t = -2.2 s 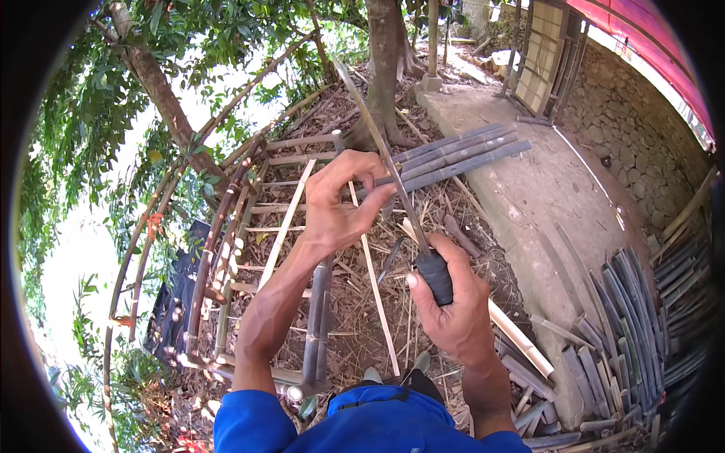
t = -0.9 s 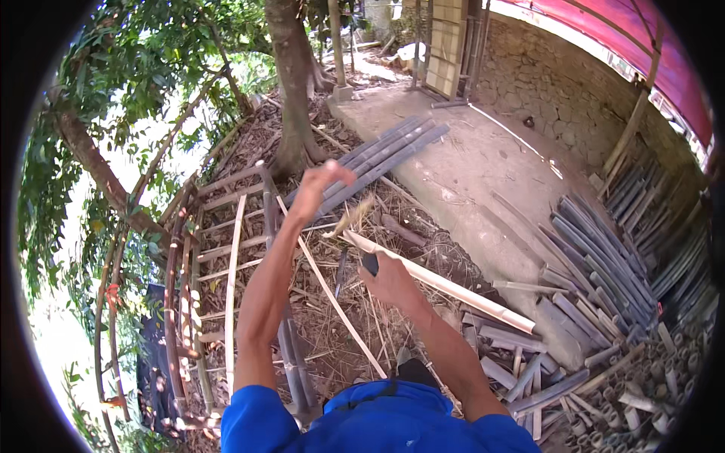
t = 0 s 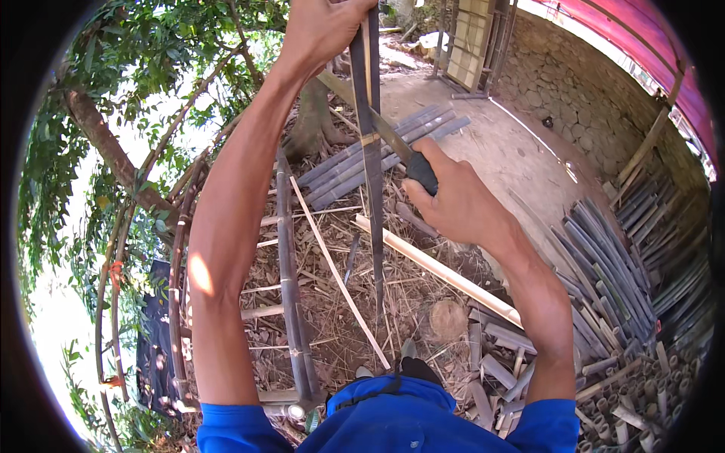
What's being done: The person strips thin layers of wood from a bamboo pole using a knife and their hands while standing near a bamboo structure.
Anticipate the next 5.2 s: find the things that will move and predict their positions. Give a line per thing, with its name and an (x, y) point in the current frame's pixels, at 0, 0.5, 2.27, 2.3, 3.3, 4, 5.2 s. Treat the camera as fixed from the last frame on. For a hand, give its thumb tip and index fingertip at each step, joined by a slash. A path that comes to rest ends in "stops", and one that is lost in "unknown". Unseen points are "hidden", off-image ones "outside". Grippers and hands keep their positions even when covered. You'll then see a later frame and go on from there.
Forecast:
machete with black handle: (383, 128) (370, 219) (371, 287) (374, 287) (375, 326) (378, 340) (396, 364)
dark-skinned bamboo strip: (369, 142) (372, 155) (341, 246) (342, 245) (357, 272) (352, 273) (350, 267)
left hand: outside/(370, 6) (384, 3)/(377, 19) (333, 131)/(332, 139) (332, 129)/(331, 140) (354, 251)/(351, 248) (338, 247)/(335, 250) (327, 238)/(340, 236)
right hand: (412, 185)/(418, 164) (392, 264)/(399, 249) (376, 322)/(381, 306) (377, 322)/(382, 304) (374, 338)/(379, 333) (377, 352)/(382, 347) (392, 374)/(395, 375)

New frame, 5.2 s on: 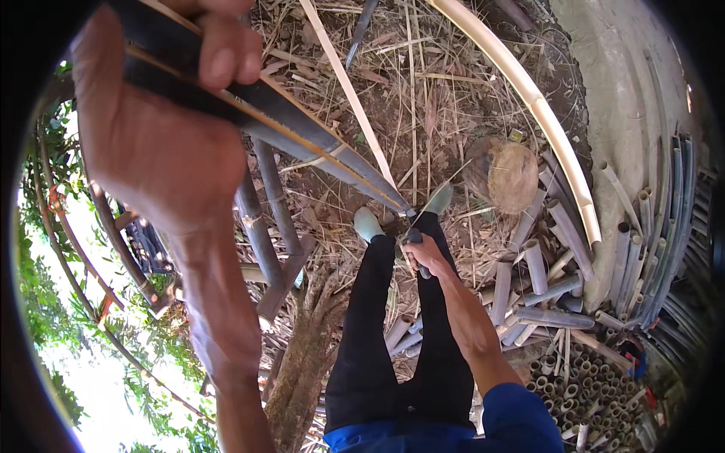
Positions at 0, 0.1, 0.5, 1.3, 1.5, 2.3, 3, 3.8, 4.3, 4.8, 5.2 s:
machete with black handle: (412, 229) (408, 227) (422, 216) (471, 222) (560, 234) (321, 192) (229, 163) (384, 95) (374, 139) (366, 141) (375, 144)
dark-skinned bamboo strip: (266, 116) (264, 115) (286, 116) (102, 366) (103, 389) (254, 306) (247, 280) (164, 148) (201, 146) (200, 149) (208, 145)
right hand: (403, 248)/(406, 246) (401, 245)/(408, 242) (420, 236)/(427, 227) (471, 248)/(475, 221) (553, 248)/(557, 253) (408, 296)/(433, 240) (302, 199)/(305, 128) (415, 172)/(445, 148) (405, 211)/(430, 181) (399, 218)/(431, 192) (403, 220)/(440, 197)

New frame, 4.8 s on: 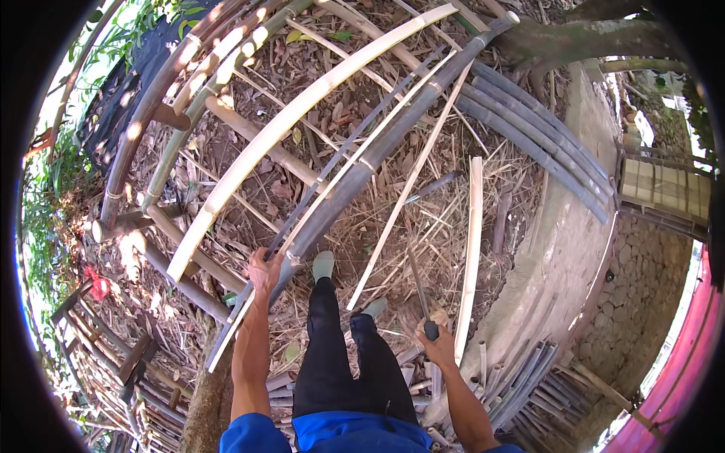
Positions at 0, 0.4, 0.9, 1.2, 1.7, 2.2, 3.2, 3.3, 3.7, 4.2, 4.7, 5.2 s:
machete with black handle: (419, 289) (421, 292) (420, 292) (418, 293) (417, 294) (418, 295) (435, 353) (435, 357) (436, 343) (548, 284) (590, 319) (492, 366)
bamboo strip with pale inner face: (411, 181) (411, 181) (411, 181) (411, 181) (411, 181) (411, 181) (411, 181) (393, 212) (424, 229) (541, 215) (621, 236) (614, 233)
left hand: (279, 252)/(270, 253) (281, 261)/(271, 258) (279, 247)/(276, 248) (284, 258)/(279, 253) (286, 259)/(280, 255) (260, 232)/(250, 234) (372, 252)/(359, 239) (373, 255)/(361, 243) (394, 265)/(387, 263) (431, 327)/(423, 329) (532, 305)/(537, 268) unknown
right hand: (418, 334)/(430, 329) (418, 335)/(431, 332) (415, 334)/(429, 332) (415, 335)/(429, 332) (413, 336)/(427, 332) (413, 336)/(427, 334) (413, 372)/(422, 373) (413, 375)/(422, 376) (419, 363)/(427, 363) (532, 301)/(526, 294) (548, 344)/(550, 334) (444, 399)/(459, 393)

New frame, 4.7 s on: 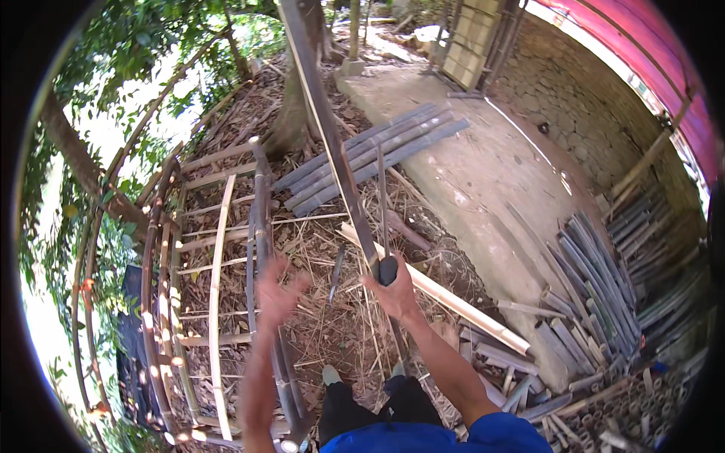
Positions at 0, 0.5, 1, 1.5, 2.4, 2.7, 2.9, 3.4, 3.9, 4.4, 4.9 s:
machete with black handle: (384, 221) (403, 326) (399, 329) (441, 328) (485, 271) (434, 314) (422, 323) (420, 330) (426, 305) (399, 266) (495, 218)
bamboo strip with pale inner face: (340, 164) (273, 232) (250, 288) (280, 256) (324, 214) (323, 229) (316, 234) (312, 236) (322, 225) (333, 211) (349, 151)
left hand: (306, 280)/(288, 265) (101, 39)/(116, 46) unknown
right hand: (362, 277)/(380, 266) (403, 379)/(417, 365) (403, 386)/(416, 368) (433, 364)/(443, 359) (477, 369)/(488, 324) (458, 398)/(470, 354) (451, 403)/(463, 359) (452, 405)/(463, 361) (455, 379)/(469, 345) (417, 323)/(424, 291) (510, 299)/(511, 254)

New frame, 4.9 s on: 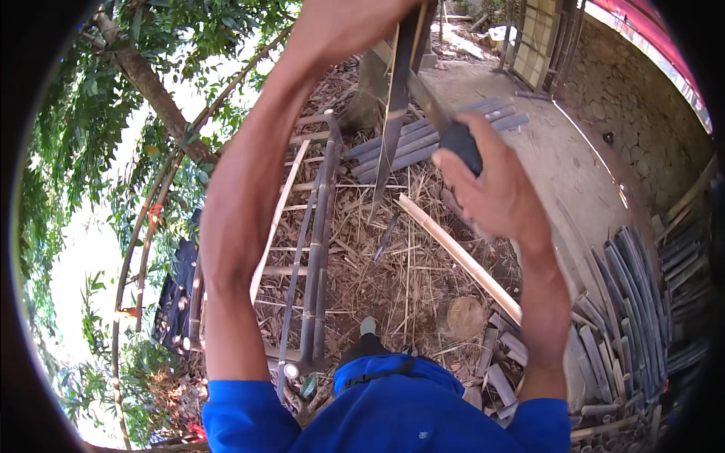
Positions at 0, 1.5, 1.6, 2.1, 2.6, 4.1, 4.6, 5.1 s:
machete with black handle: (425, 100) (368, 141) (370, 160) (371, 198) (384, 211) (411, 308) (417, 334) (417, 339)
bamboo strip with pale inner face: (395, 108) hidden (356, 138) (351, 165) (358, 172) (384, 233) stops
right hand: (446, 156)/(457, 136) (391, 187)/(401, 170) (391, 198)/(400, 183) (385, 232)/(395, 222) (384, 239)/(395, 231) (411, 317)/(417, 310) (414, 338)/(417, 339) (418, 346)/(423, 344)

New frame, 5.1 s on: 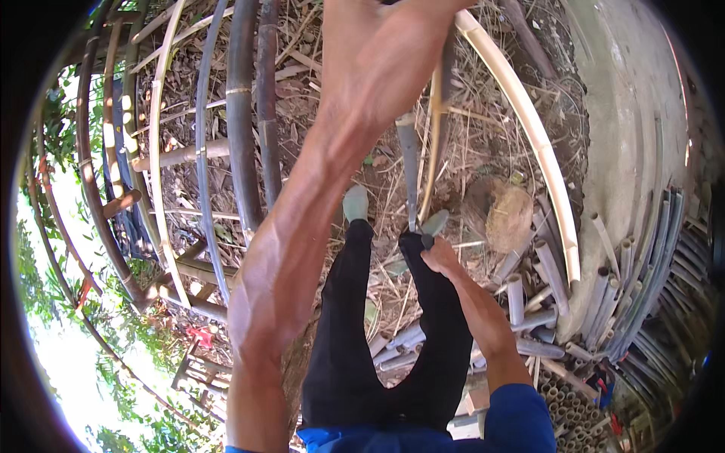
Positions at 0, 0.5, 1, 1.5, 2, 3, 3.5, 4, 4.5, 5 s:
machete with black handle: (424, 237) (453, 259) (450, 223) (267, 196) (222, 197) (355, 111) (422, 250) (419, 234) (411, 241) (405, 235)
bamboo strip with pale inner face: (423, 113) (74, 163) (86, 276) (174, 276) (228, 304) (191, 177) (201, 162) (209, 157) (209, 156) (215, 151)
right hand: (425, 252)/(433, 245) (447, 271)/(453, 276) (436, 280)/(470, 239) (345, 310)/(369, 262) (302, 284)/(311, 219) (364, 198)/(403, 155) (418, 285)/(441, 264) (415, 275)/(440, 256) (407, 279)/(431, 261) (400, 271)/(426, 254)

